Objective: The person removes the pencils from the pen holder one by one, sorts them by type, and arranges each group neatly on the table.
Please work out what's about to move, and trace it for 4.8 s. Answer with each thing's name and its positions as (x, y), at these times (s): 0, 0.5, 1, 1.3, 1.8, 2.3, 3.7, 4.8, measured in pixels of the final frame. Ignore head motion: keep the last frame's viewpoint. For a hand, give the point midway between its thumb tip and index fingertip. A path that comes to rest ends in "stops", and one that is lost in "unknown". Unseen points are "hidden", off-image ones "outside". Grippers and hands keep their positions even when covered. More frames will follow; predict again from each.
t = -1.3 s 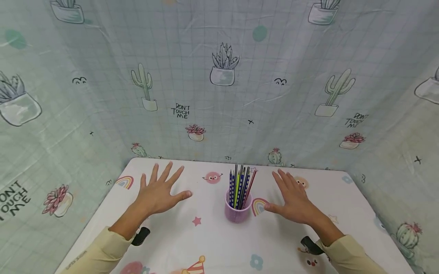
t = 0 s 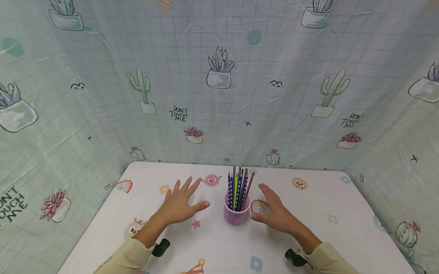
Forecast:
blue dotted pencil with red end: (229, 191) (229, 191) (229, 191) (229, 191) (229, 191) (230, 190) (225, 177) (206, 180)
left hand: (202, 191) (212, 194) (221, 192) (225, 191) (226, 186) (229, 181) (224, 160) (209, 162)
right hand: (253, 200) (245, 204) (238, 202) (236, 202) stops

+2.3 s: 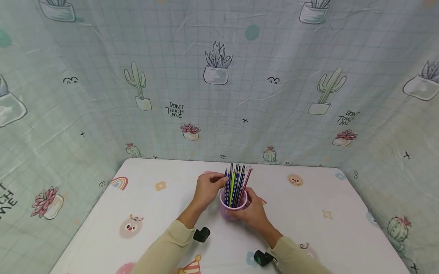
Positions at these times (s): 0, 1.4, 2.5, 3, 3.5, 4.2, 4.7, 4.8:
blue dotted pencil with red end: (226, 187) (222, 174) (203, 177) (193, 188) (186, 196) (175, 205) (164, 210) (162, 211)
left hand: (226, 178) (221, 157) (205, 160) (197, 170) (190, 179) (179, 187) (169, 192) (167, 193)

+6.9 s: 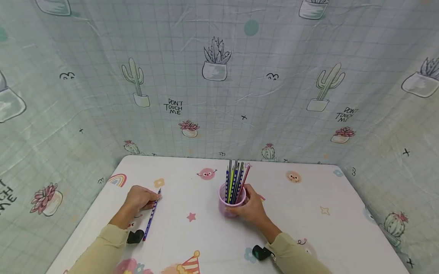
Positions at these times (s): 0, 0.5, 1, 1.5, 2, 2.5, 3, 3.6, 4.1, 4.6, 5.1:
left hand: (155, 198) (154, 199) (154, 197) (160, 195) (176, 191) (196, 190) (217, 190) (233, 193) stops
right hand: (230, 198) (230, 198) (230, 198) (230, 199) (230, 198) (230, 199) (230, 198) (232, 197) (232, 198) (238, 193) (243, 176)

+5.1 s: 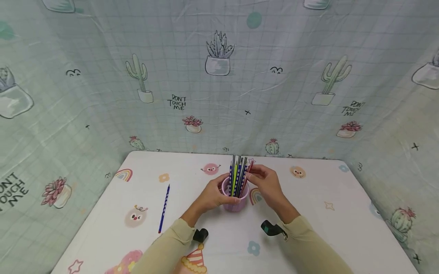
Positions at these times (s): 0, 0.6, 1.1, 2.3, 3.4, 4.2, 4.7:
red pencil: (246, 178) (246, 178) (247, 176) (269, 164) (276, 181) (272, 192) (271, 197)
right hand: (246, 171) (246, 170) (248, 166) (269, 146) (271, 162) (267, 173) (265, 177)

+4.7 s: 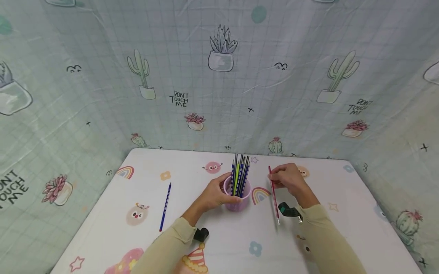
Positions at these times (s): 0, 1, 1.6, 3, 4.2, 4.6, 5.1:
red pencil: (274, 196) (274, 204) (274, 210) (271, 212) (266, 215) stops
left hand: (238, 187) (238, 186) (238, 186) (238, 186) (238, 186) (238, 186) (232, 174)
right hand: (268, 175) (268, 185) (268, 191) (266, 195) (255, 188) (237, 192) (235, 193)

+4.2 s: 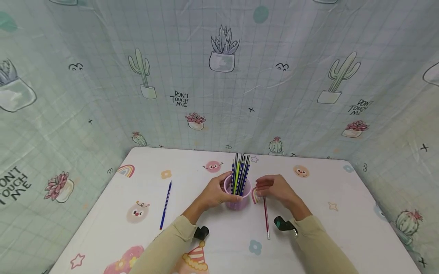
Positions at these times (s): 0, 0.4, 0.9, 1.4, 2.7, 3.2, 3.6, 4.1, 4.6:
blue dotted pencil: (233, 177) (233, 177) (233, 177) (231, 176) (205, 167) (185, 179) (178, 189) (172, 197) (169, 202)
left hand: (238, 185) (239, 186) (233, 174) (231, 169) (203, 152) (186, 164) (179, 173) (175, 182) (171, 188)
right hand: (255, 188) (237, 192) stops

